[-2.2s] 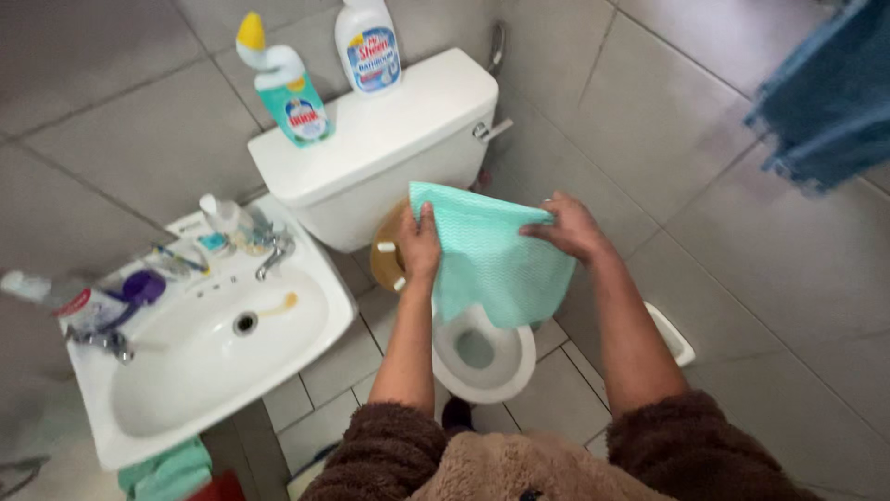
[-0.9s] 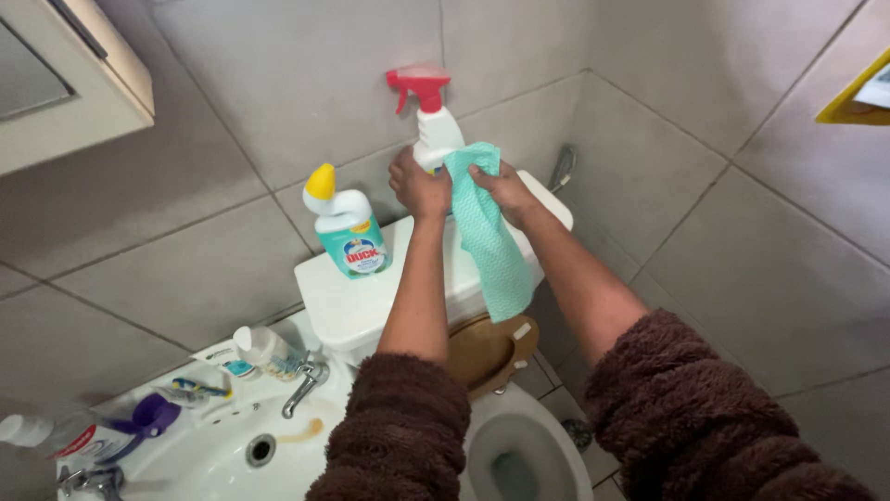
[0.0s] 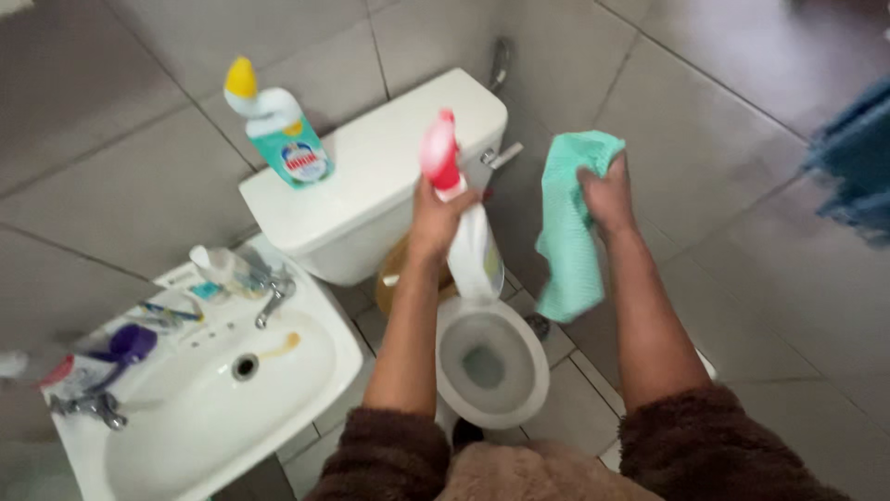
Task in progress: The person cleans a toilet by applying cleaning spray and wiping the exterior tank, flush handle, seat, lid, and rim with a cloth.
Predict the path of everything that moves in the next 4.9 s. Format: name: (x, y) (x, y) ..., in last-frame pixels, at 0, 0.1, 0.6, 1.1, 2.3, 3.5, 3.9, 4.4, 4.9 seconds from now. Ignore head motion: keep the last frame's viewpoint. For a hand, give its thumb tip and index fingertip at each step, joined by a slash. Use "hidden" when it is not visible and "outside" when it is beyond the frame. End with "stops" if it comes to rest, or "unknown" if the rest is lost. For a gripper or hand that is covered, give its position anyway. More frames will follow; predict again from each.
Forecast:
mint green cleaning cloth: (570, 223) (550, 213) (512, 248) (498, 242) (387, 301) outside outside outside outside
white spray bottle with red trigger: (464, 230) (471, 257) (448, 294) (423, 296) (319, 384) outside outside outside outside
Duck toilet cleaner bottle with yellow cap: (284, 134) (284, 134) (284, 134) (284, 134) (258, 237) outside outside outside outside
left hand: (474, 194)/(454, 160) (484, 224)/(464, 181) (462, 255)/(447, 230) (442, 245)/(430, 217) (355, 315)/(332, 299) outside outside outside outside
right hand: (575, 169)/(579, 148) (566, 194)/(570, 164) (519, 219)/(527, 203) (502, 202)/(493, 182) (327, 196)/(338, 162) outside outside outside outside

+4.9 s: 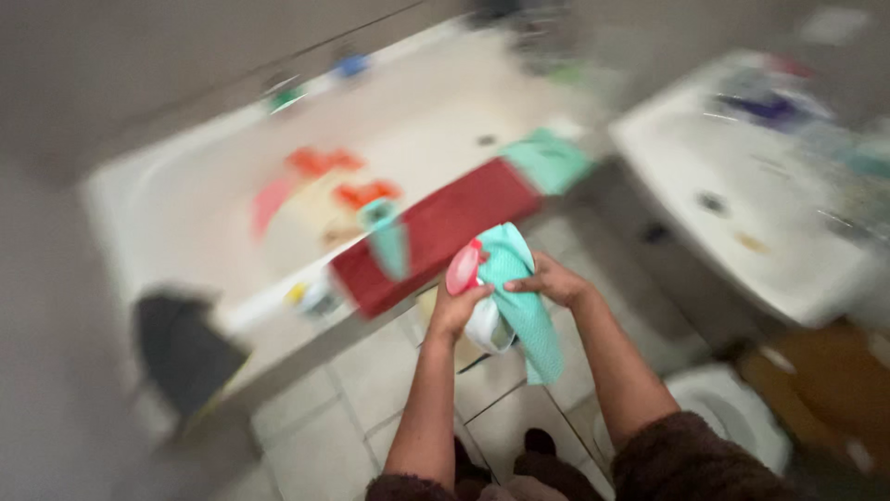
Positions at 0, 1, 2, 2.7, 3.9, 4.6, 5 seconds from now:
mint green cleaning cloth: (519, 292) outside outside outside outside outside outside
white spray bottle with red trigger: (480, 303) (888, 363) (880, 365) outside outside outside outside
left hand: (493, 289)/(484, 255) outside outside outside outside outside outside
right hand: (507, 288)/(497, 264) outside outside outside outside outside outside

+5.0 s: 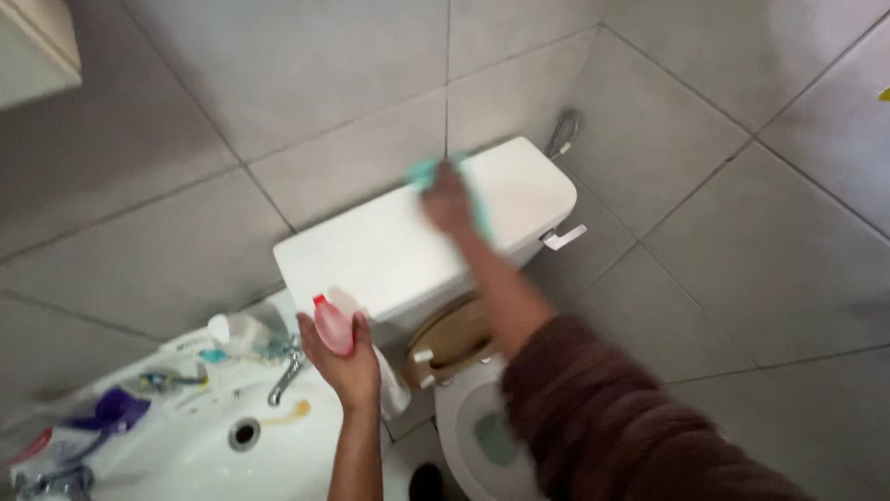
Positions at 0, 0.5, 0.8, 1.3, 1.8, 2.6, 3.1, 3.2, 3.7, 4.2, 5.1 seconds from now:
mint green cleaning cloth: (442, 181) (542, 166) (436, 196) (370, 306) (354, 277) (456, 231) (382, 278) (424, 235) (376, 316) (513, 198) (395, 265)
white spray bottle with red trigger: (369, 359) (358, 373) (363, 376) (341, 391) (353, 382) (345, 395) (348, 407) (351, 410) (359, 404) (434, 382) (419, 375)
left hand: (361, 316)/(303, 315) (341, 325)/(295, 322) (346, 331)/(305, 320) (323, 359)/(293, 341) (339, 354)/(320, 336) (327, 366)/(298, 350) (336, 376)/(304, 355) (336, 375)/(301, 355) (342, 374)/(314, 360) (434, 358)/(407, 328) (413, 350)/(383, 330)
right hand: (423, 197)/(443, 170) (534, 163)/(543, 155) (413, 202)/(423, 178) (339, 339)/(311, 326) (340, 299)/(334, 269) (481, 248)/(462, 225) (359, 298)/(348, 276) (409, 243)/(403, 219) (319, 359)/(321, 343) (515, 212)/(511, 191) (400, 311)/(385, 277)

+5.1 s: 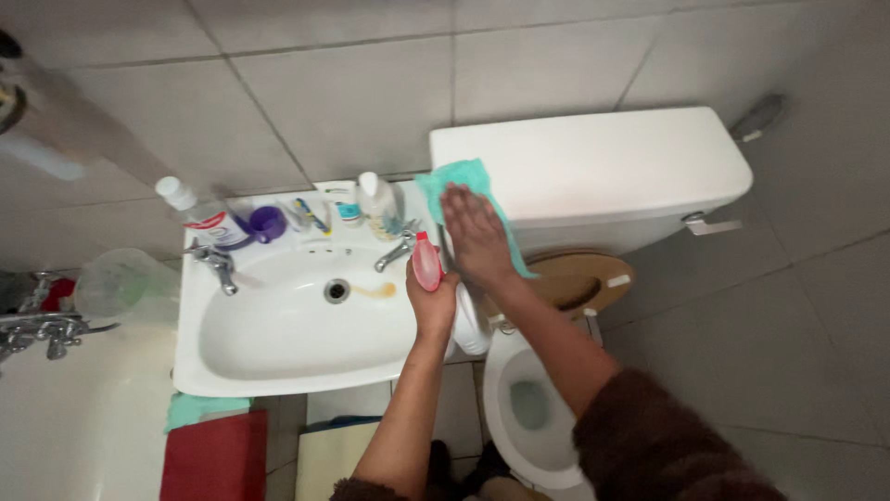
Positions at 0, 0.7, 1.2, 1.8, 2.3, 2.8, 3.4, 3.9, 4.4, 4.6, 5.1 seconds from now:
mint green cleaning cloth: (462, 188) (508, 237) (525, 201) (534, 283) (518, 333) (525, 438) (528, 458) (502, 357) (521, 239) (521, 225) (475, 200)
white spray bottle with red trigger: (452, 299) (423, 308) (440, 310) (462, 292) (447, 375) (467, 458) (479, 486) (478, 447) (483, 296) (481, 271) (447, 254)
wooden toilet seat and lid: (570, 284) (570, 284) (570, 284) (521, 269) (503, 320) (500, 381) (509, 380) (537, 290) stops
left hand: (454, 274)/(431, 247) (441, 288)/(423, 260) (450, 283)/(438, 257) (469, 250)/(456, 219) (459, 343)/(455, 305) (475, 409)/(466, 382) (483, 437)/(474, 406) (484, 381)/(471, 366) (496, 258)/(481, 247) (498, 248)/(481, 235) (439, 239)/(433, 235)
right hand: (452, 234)/(448, 196) (478, 253)/(452, 234) (533, 225)/(513, 212) (559, 224)/(535, 237) (534, 283)/(522, 285) (536, 403)/(519, 402) (532, 412)/(519, 419) (532, 334)/(511, 335) (544, 240)/(530, 231) (546, 226)/(537, 216) (490, 194)/(528, 188)

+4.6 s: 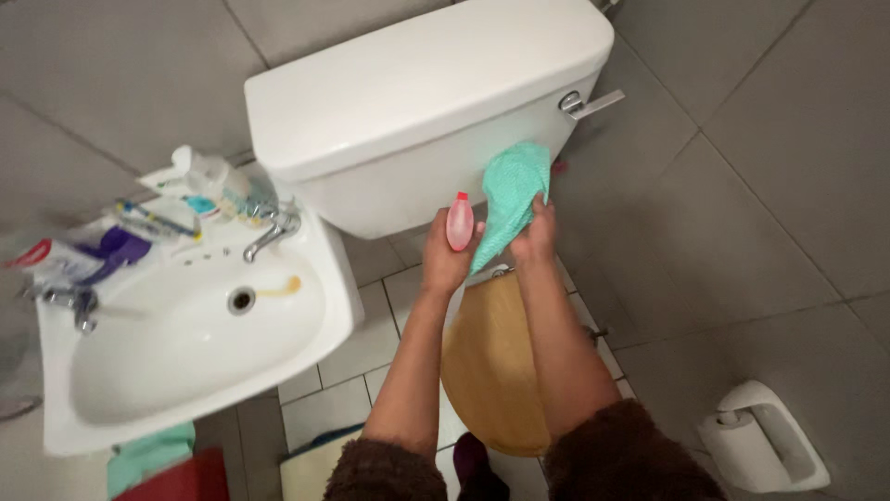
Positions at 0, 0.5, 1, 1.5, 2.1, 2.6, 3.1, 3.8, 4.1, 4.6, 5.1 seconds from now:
mint green cleaning cloth: (510, 195) (452, 176) (507, 156) (465, 183) (461, 171) (521, 164) (470, 167) (541, 190) (507, 188) (514, 179) (497, 158)
white spray bottle with red trigger: (458, 257) (418, 247) (427, 296) (449, 237) (452, 239) (477, 248) (490, 299) (536, 270) stops
left hand: (481, 226)/(461, 214) (417, 227)/(410, 223) (438, 298)/(422, 285) (446, 238)/(431, 220) (450, 236)/(437, 218) (481, 246)/(470, 227) (501, 307)/(503, 280) (478, 210)/(482, 209) (474, 200)/(484, 202) (481, 201)/(490, 200) (447, 200)/(453, 200)
right hand: (537, 192)/(527, 182) (468, 167)/(509, 153) (525, 130)/(556, 128) (505, 156)/(533, 152) (500, 145)/(534, 133) (553, 146)/(560, 144) (496, 153)/(518, 148) (539, 201)/(553, 195) (509, 179)/(528, 175) (523, 175)/(529, 166) (493, 159)/(520, 142)

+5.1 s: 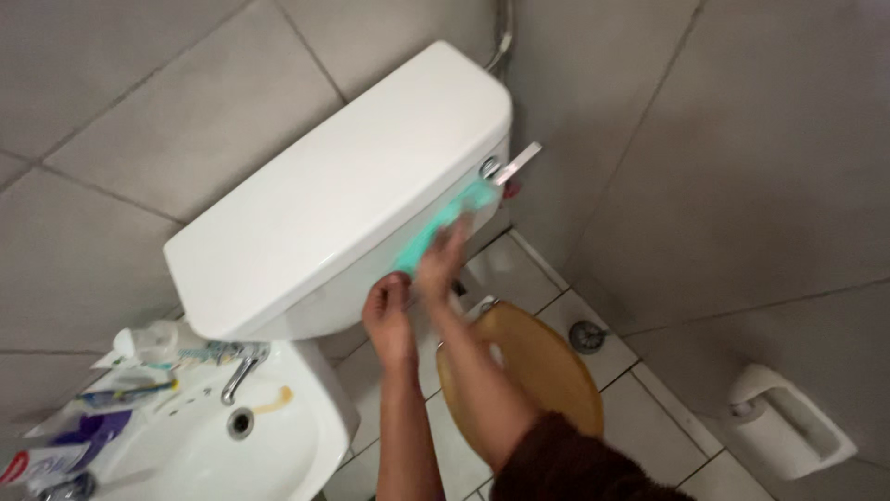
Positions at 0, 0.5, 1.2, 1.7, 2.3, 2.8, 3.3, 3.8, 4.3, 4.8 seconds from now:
mint green cleaning cloth: (444, 223) (416, 235) (338, 191) (360, 171) (409, 227) (450, 206) (419, 240) (445, 228) (459, 236) (462, 217)
left hand: (395, 278)/(403, 275) (395, 277)/(393, 269) (339, 292)/(355, 273) (347, 293)/(364, 275) (360, 289)/(375, 270) (388, 291)/(396, 275) (434, 290)/(422, 267) (463, 295)/(464, 262) (452, 295)/(452, 261) (437, 329)/(436, 300)
right hand: (439, 224)/(466, 201) (454, 217)/(461, 221) (340, 235)/(320, 203) (383, 205)/(361, 183) (384, 254)/(355, 240) (472, 221)/(440, 212) (426, 249)/(435, 222) (462, 186)/(444, 170) (479, 205)/(471, 207) (448, 219)/(439, 219)

